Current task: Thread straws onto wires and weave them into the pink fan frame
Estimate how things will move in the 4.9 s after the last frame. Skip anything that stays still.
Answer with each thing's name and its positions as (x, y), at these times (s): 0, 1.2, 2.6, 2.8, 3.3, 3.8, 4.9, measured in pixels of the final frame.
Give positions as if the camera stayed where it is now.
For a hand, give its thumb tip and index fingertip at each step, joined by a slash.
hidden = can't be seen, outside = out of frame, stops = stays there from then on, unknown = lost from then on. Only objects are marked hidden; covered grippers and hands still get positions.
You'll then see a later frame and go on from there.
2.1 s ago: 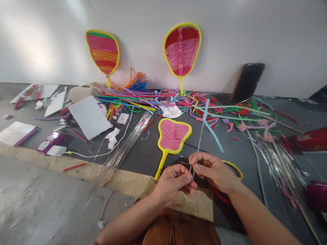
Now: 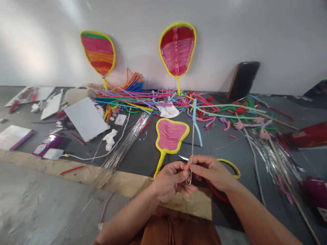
metal wire wrapped with light blue pipe cleaner: (193, 137) (175, 138) (189, 142) (187, 145) (190, 146) (190, 145) (193, 151)
left hand: (189, 171)/(187, 173) (182, 171)/(179, 173) (189, 180)/(187, 177) (189, 181)/(188, 177) (190, 178)/(188, 175) (196, 180)/(191, 181) (196, 193)/(189, 195)
right hand: (190, 167)/(187, 171) (188, 179)/(187, 177) (187, 193)/(187, 195) (190, 193)/(189, 195) (188, 193)/(188, 197) (191, 192)/(191, 196) (200, 182)/(192, 176)

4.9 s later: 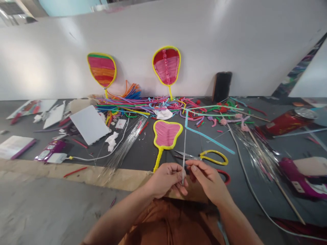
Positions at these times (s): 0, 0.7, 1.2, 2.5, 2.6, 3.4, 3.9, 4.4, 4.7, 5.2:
metal wire wrapped with light blue pipe cleaner: (185, 142) (191, 144) (190, 145) (195, 142) (198, 141) (192, 141) (191, 141) (194, 144) (190, 146) (188, 148)
left hand: (189, 173)/(184, 178) (191, 179)/(187, 178) (189, 179)/(186, 175) (186, 184)/(180, 181) (187, 187)/(181, 183) (196, 150)/(192, 151) (190, 149)/(187, 155) (189, 138)/(188, 142) (197, 128)/(192, 133) (193, 131)/(187, 138)
right hand: (192, 166)/(186, 163) (184, 167)/(187, 175) (184, 166)/(186, 174) (202, 132)/(196, 127) (201, 132)/(196, 132) (194, 131)/(195, 139) (193, 135)/(188, 138) (193, 137)/(196, 145) (189, 141)/(194, 149) (187, 139)/(193, 148)

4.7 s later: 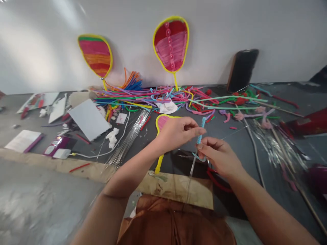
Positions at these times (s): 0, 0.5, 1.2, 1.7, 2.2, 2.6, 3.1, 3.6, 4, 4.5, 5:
metal wire wrapped with light blue pipe cleaner: (197, 151) (194, 151) (190, 148) (192, 146) (194, 144) (197, 145) (203, 142) (188, 151) stops
left hand: (206, 131)/(199, 134) (201, 132)/(193, 139) (196, 131)/(187, 139) (200, 130)/(188, 137) (204, 127)/(196, 137) (207, 125)/(201, 136) (206, 125)/(198, 133) (191, 135)/(181, 145) (185, 138)/(179, 147) (185, 137)/(184, 146) (185, 137)/(184, 146)
right hand: (196, 145)/(200, 153) (193, 141)/(199, 151) (193, 142)/(190, 147) (196, 140)/(195, 149) (200, 138)/(197, 147) (200, 138)/(197, 146) (202, 138)/(202, 145) (191, 149)/(187, 151) (189, 149)/(187, 153) (190, 147)/(189, 153) (188, 147)/(188, 156)

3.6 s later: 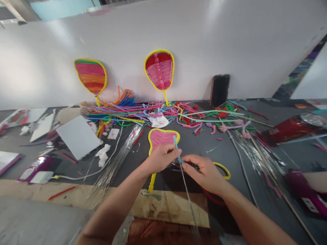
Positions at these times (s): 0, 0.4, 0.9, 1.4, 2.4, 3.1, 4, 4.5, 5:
left hand: (183, 149)/(174, 159) (177, 152)/(172, 161) (177, 151)/(177, 160) (177, 152)/(177, 161) (177, 149)/(178, 153) (178, 150)/(175, 159) (176, 150)/(179, 155) (179, 151)/(172, 159) (179, 151)/(176, 159)
right hand: (183, 163)/(180, 166) (181, 163)/(180, 168) (182, 161)/(182, 167) (180, 162)/(181, 171) (184, 157)/(185, 166) (180, 161)/(180, 169) (182, 158)/(182, 167) (181, 161)/(181, 169) (180, 160)/(179, 169)

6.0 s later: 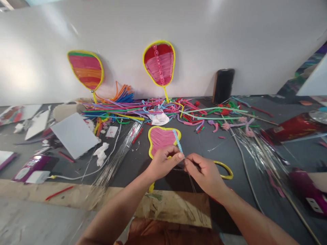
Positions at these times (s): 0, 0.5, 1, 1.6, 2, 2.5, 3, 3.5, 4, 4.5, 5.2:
left hand: (183, 154)/(179, 160) (181, 151)/(174, 159) (181, 151)/(176, 160) (179, 151)/(179, 156) (180, 156)/(181, 161) (182, 152)/(182, 156) (180, 150)/(176, 157) (179, 153)/(180, 159) (182, 152)/(178, 158) (178, 150)/(170, 158) (179, 151)/(171, 158)
right hand: (185, 161)/(186, 169) (182, 162)/(179, 165) (183, 161)/(182, 166) (183, 158)/(183, 166) (183, 161)/(183, 171) (186, 160)/(187, 168) (183, 160)/(180, 167) (183, 159)/(182, 170) (186, 161)/(186, 166) (184, 161)/(180, 162) (186, 160)/(182, 162)

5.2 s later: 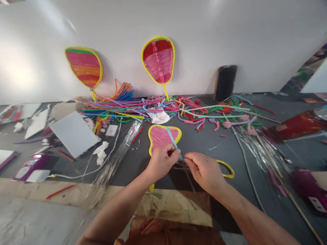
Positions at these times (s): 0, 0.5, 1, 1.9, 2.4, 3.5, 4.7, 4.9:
left hand: (179, 150)/(172, 157) (180, 148)/(177, 157) (179, 152)/(180, 158) (182, 151)/(174, 159) (182, 152)/(181, 156) (181, 148)/(174, 157) stops
right hand: (186, 159)/(183, 161) (186, 156)/(186, 164) (183, 158)/(182, 168) (187, 159)/(185, 162) (184, 158)/(184, 166) (184, 160)/(180, 164) (184, 159)/(184, 165) (186, 159)/(184, 162)

